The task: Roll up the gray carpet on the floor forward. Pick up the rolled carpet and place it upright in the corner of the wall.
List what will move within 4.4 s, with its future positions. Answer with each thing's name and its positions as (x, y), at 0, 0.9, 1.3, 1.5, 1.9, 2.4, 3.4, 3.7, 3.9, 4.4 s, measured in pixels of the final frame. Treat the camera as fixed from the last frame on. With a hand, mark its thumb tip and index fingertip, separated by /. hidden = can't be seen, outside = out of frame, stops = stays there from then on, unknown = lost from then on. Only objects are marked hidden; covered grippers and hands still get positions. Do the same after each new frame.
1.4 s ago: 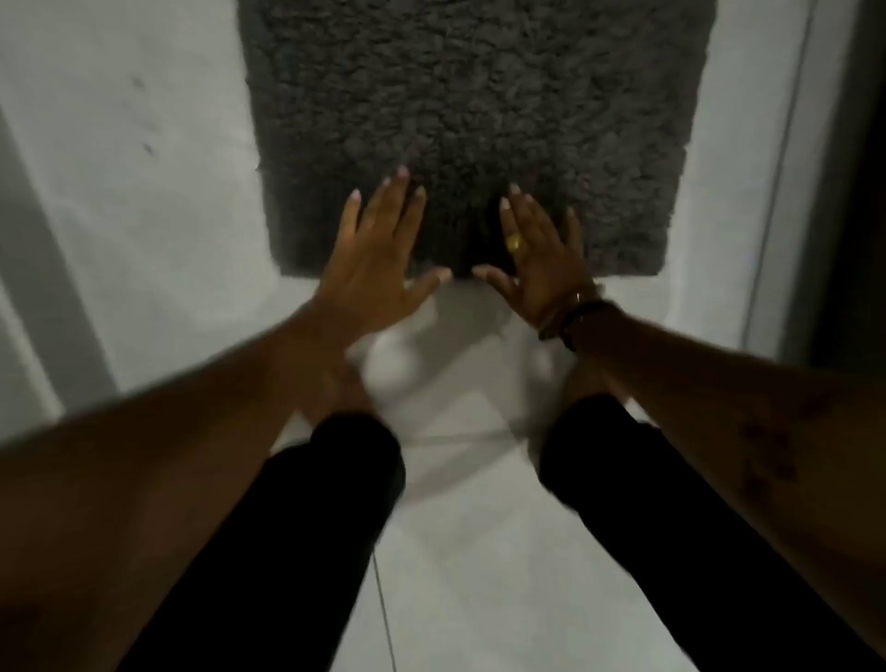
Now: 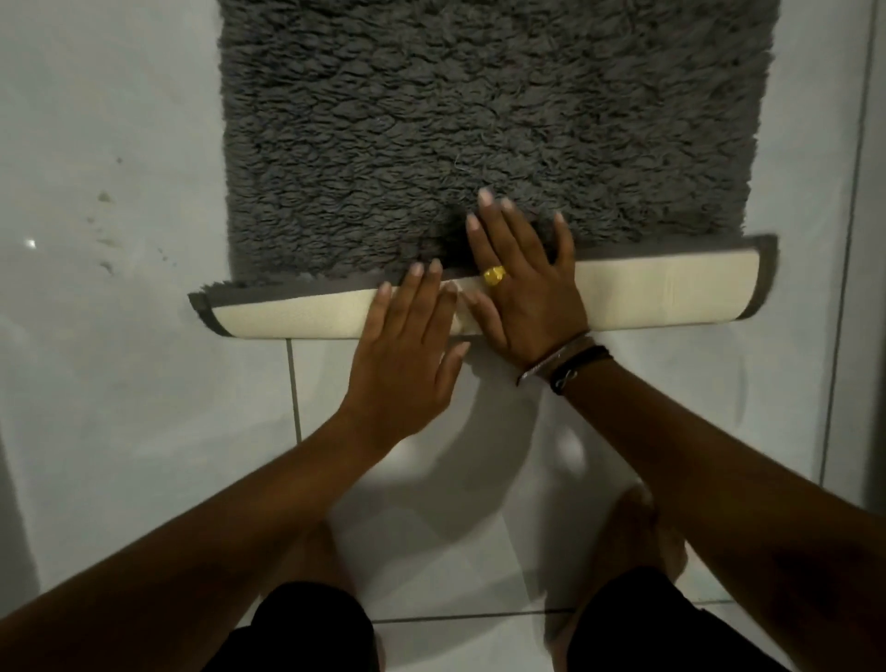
gray shaggy carpet with cream backing: (491, 180) outside outside outside outside outside hidden hidden hidden hidden
left hand: (455, 338)/(436, 283) (465, 96)/(446, 71) outside outside outside outside unknown
right hand: (463, 283)/(472, 218) (502, 75)/(530, 61) (470, 91)/(521, 7) outside outside outside unknown

